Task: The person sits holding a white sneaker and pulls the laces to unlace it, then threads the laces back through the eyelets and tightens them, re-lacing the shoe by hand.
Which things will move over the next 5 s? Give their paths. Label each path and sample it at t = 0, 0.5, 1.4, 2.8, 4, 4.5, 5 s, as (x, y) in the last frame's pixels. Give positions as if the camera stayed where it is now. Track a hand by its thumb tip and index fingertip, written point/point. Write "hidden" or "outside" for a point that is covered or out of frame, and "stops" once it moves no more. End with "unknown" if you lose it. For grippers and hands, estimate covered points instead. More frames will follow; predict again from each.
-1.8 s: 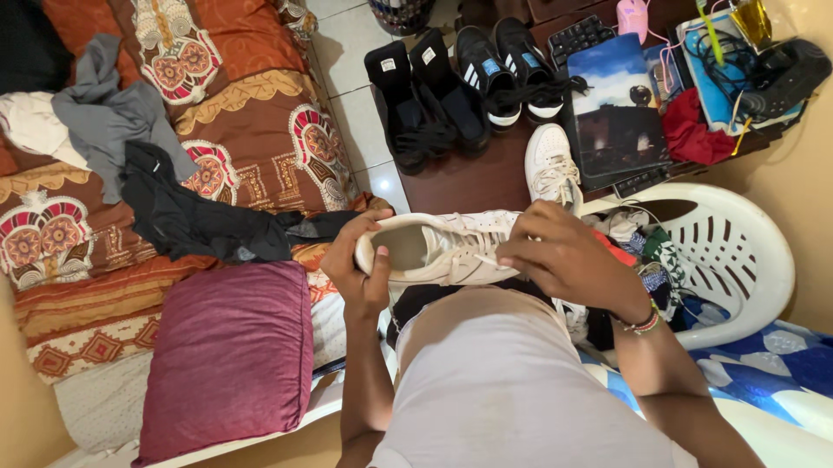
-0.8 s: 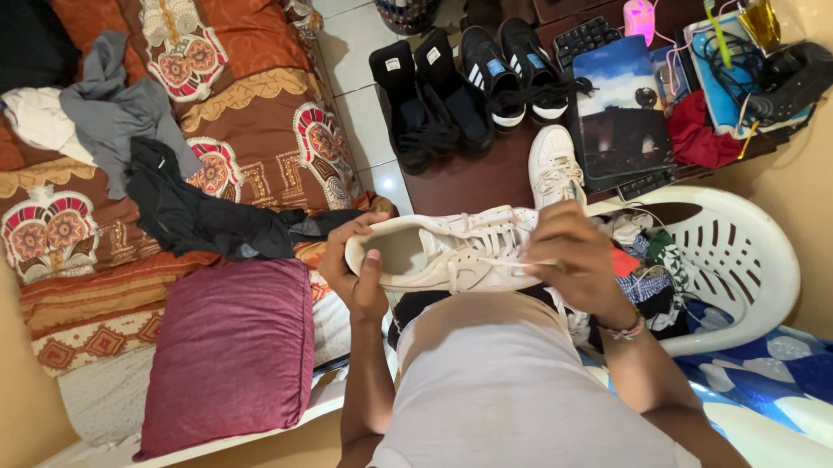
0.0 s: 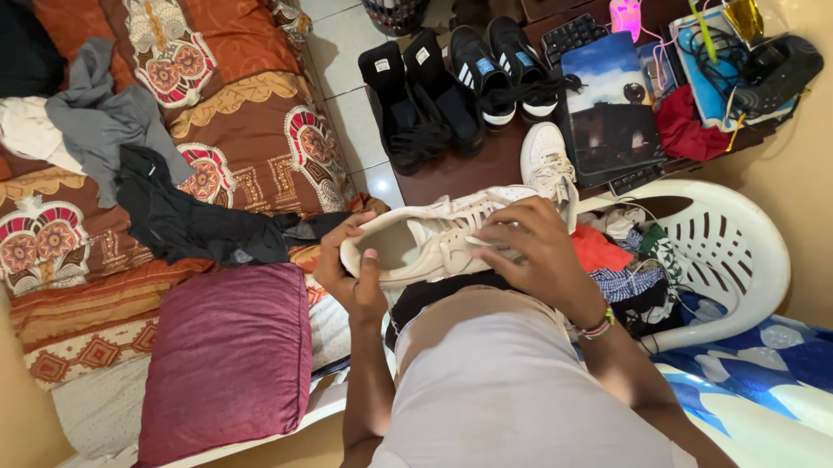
white sneaker: (445, 238) (436, 235) (441, 269) (430, 248) (442, 244) (443, 243) (452, 244)
white shoelace: (474, 229) (484, 215) (478, 264) (461, 238) (463, 238) (462, 238) (476, 237)
left hand: (370, 248)/(359, 232) (354, 251)/(341, 231) (362, 273)/(356, 252) (347, 252)/(340, 240) (378, 248)/(368, 235) (376, 247)/(368, 233) (394, 253)/(380, 239)
right hand: (482, 255)/(485, 234) (582, 218)/(579, 212) (526, 276)/(531, 265) (485, 255)/(492, 247) (468, 224)/(468, 210) (460, 263)/(464, 230) (477, 218)/(478, 209)

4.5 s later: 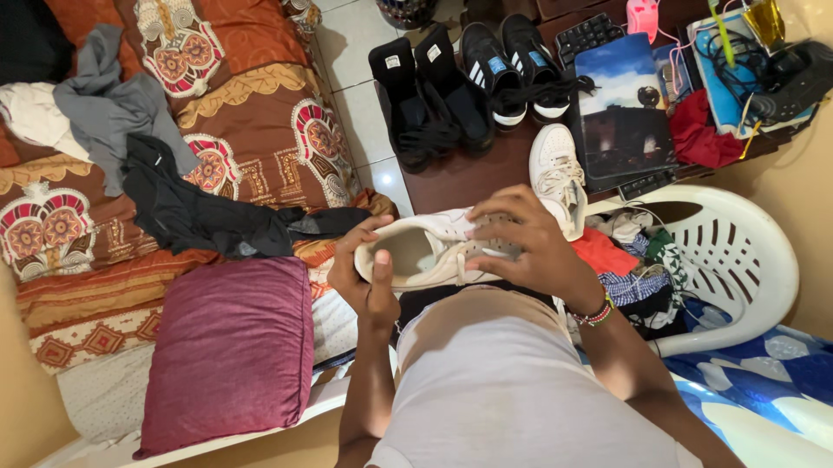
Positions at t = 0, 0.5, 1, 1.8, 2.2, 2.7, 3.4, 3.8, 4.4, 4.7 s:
white sneaker: (450, 247) (459, 248) (454, 244) (446, 232) (441, 231) (457, 244) (454, 242) (457, 248) (449, 237) (445, 251)
white shoelace: (470, 243) (484, 242) (479, 235) (480, 217) (475, 214) (485, 234) (484, 229) (485, 235) (485, 219) (473, 241)
left hand: (382, 249)/(375, 234) (400, 257)/(387, 241) (389, 252)/(379, 238) (368, 247)/(357, 234) (361, 251)/(348, 235) (395, 255)/(379, 242) (387, 264)/(378, 244) (393, 264)/(384, 247) (380, 262)/(369, 243) (370, 253)/(364, 237)
right hand: (467, 268)/(472, 235) (486, 223)/(487, 214) (476, 236)/(490, 217) (522, 224)/(528, 222) (524, 282)/(531, 277) (492, 230)/(499, 223) (491, 222)/(497, 217) (490, 221)/(497, 218) (500, 238)/(486, 221) (503, 257)/(483, 245)

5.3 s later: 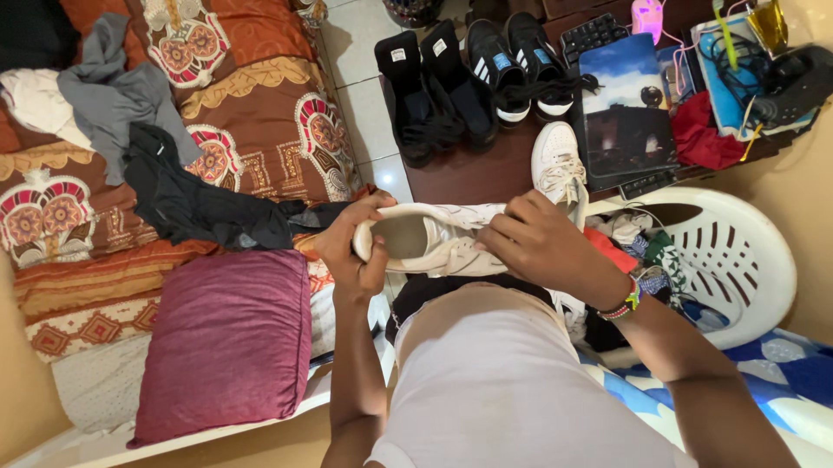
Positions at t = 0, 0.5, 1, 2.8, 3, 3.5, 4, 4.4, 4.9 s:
white sneaker: (449, 239) (443, 240) (446, 244) (408, 211) (411, 211) (441, 217) (443, 220) (437, 216) (447, 227)
white shoelace: (475, 237) (480, 237) (473, 245) (504, 235) (482, 212) (469, 203) (473, 219) (503, 243) (488, 216)
left hand: (375, 236)/(376, 218) (366, 230)/(362, 213) (367, 238)/(367, 218) (336, 230)/(330, 217) (344, 239)/(336, 221) (371, 242)/(361, 226) (363, 246)/(354, 226) (352, 236)/(344, 221) (369, 251)/(360, 233)
right hand: (479, 251)/(485, 237) (495, 275)/(496, 255) (488, 285)/(492, 276) (720, 349)/(684, 341) (567, 287)/(566, 270) (472, 224)/(480, 216) (492, 257)/(501, 257) (709, 346)/(689, 349) (517, 234)/(511, 219)

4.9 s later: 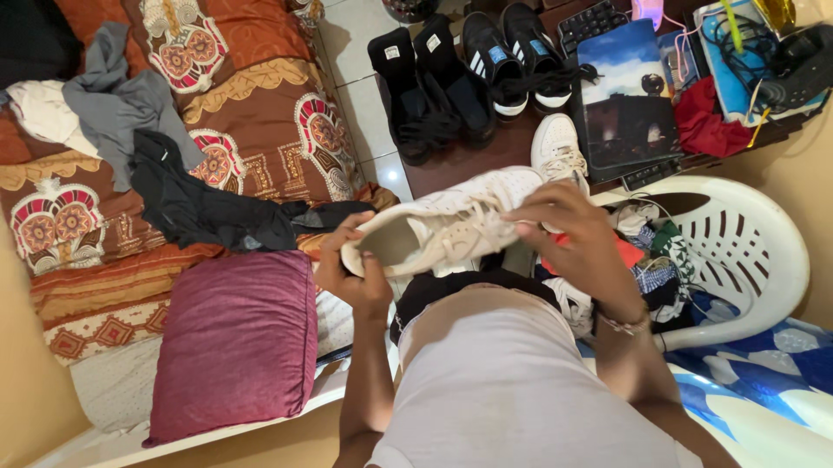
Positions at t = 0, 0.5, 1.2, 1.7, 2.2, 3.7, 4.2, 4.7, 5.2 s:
white sneaker: (442, 225) (450, 244) (450, 232) (444, 214) (449, 221) (448, 250) (445, 233) (444, 228) (439, 234)
white shoelace: (483, 213) (484, 234) (482, 220) (481, 208) (489, 209) (493, 251) (482, 226) (490, 226) (480, 226)
left hand: (366, 251)/(355, 234) (381, 260)/(372, 243) (380, 251)/(370, 234) (362, 238)/(351, 222) (370, 246)/(358, 230) (366, 231)/(367, 208) (368, 232)/(365, 211) (365, 232)/(361, 211) (360, 236)/(358, 215)
right hand: (512, 230)/(506, 215) (482, 229)/(483, 214) (483, 236)/(488, 215) (506, 252)/(507, 247) (492, 232)/(494, 222) (515, 264)/(525, 256) (490, 257)/(493, 250) (516, 255)/(519, 227) (491, 254)/(496, 246)

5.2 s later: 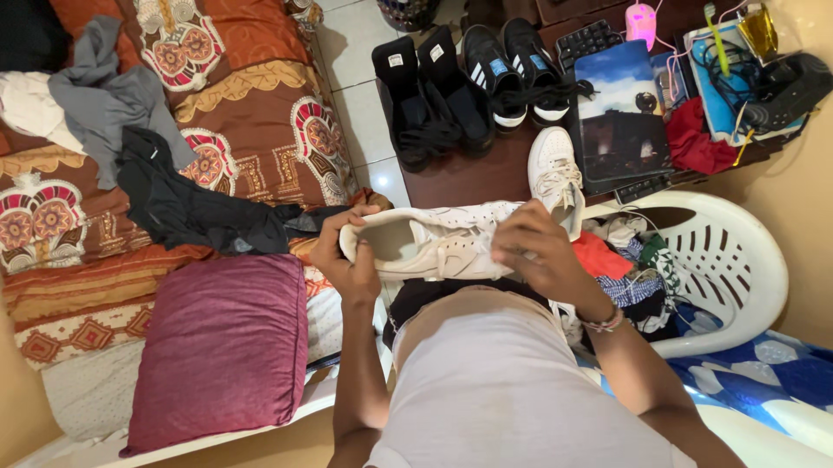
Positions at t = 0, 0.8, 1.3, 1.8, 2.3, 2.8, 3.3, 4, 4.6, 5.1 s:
white sneaker: (441, 242) (448, 236) (446, 242) (450, 237) (457, 251) (447, 242) (444, 243) (444, 239) (439, 234) (431, 232)
white shoelace: (482, 235) (481, 227) (495, 246) (482, 235) (502, 246) (477, 235) (498, 243) (476, 228) (475, 223) (473, 216)
left hand: (362, 241)/(361, 221) (375, 247)/(367, 230) (361, 248)/(355, 228) (378, 248)/(372, 230) (381, 253)/(378, 233) (372, 254)/(366, 235) (359, 254)/(349, 232) (369, 247)/(351, 226) (367, 246)/(355, 231) (353, 248)/(340, 231)
right hand: (492, 262)/(497, 255) (486, 246)/(494, 233) (542, 290)/(538, 288) (488, 230)/(492, 220) (550, 204)/(562, 200) (479, 255)/(499, 245) (595, 249)/(585, 256) (495, 259)/(499, 253) (490, 248)/(489, 235) (500, 248)/(506, 224)

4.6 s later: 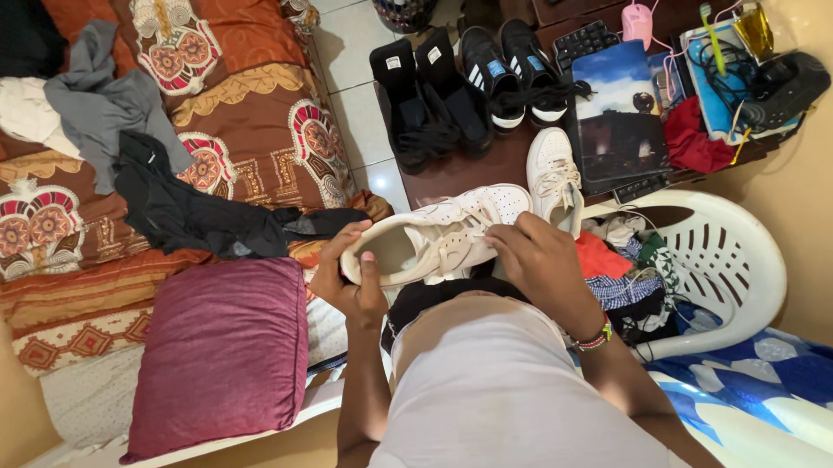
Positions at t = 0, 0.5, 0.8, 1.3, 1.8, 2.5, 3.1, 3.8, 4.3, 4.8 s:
white sneaker: (439, 237) (431, 234) (437, 237) (434, 233) (437, 229) (443, 240) (447, 244) (449, 235) (440, 219) (433, 221)
white shoelace: (475, 225) (472, 218) (474, 226) (475, 219) (486, 227) (487, 232) (477, 230) (483, 224) (474, 208) (467, 210)
right hand: (490, 250)/(489, 237) (500, 249)/(505, 225) (487, 251)/(491, 241) (517, 252)/(516, 253) (523, 241)/(529, 215) (513, 263)/(513, 255) (479, 228)/(483, 201) (489, 227)/(491, 203) (487, 226)/(490, 218) (483, 231)/(485, 223)

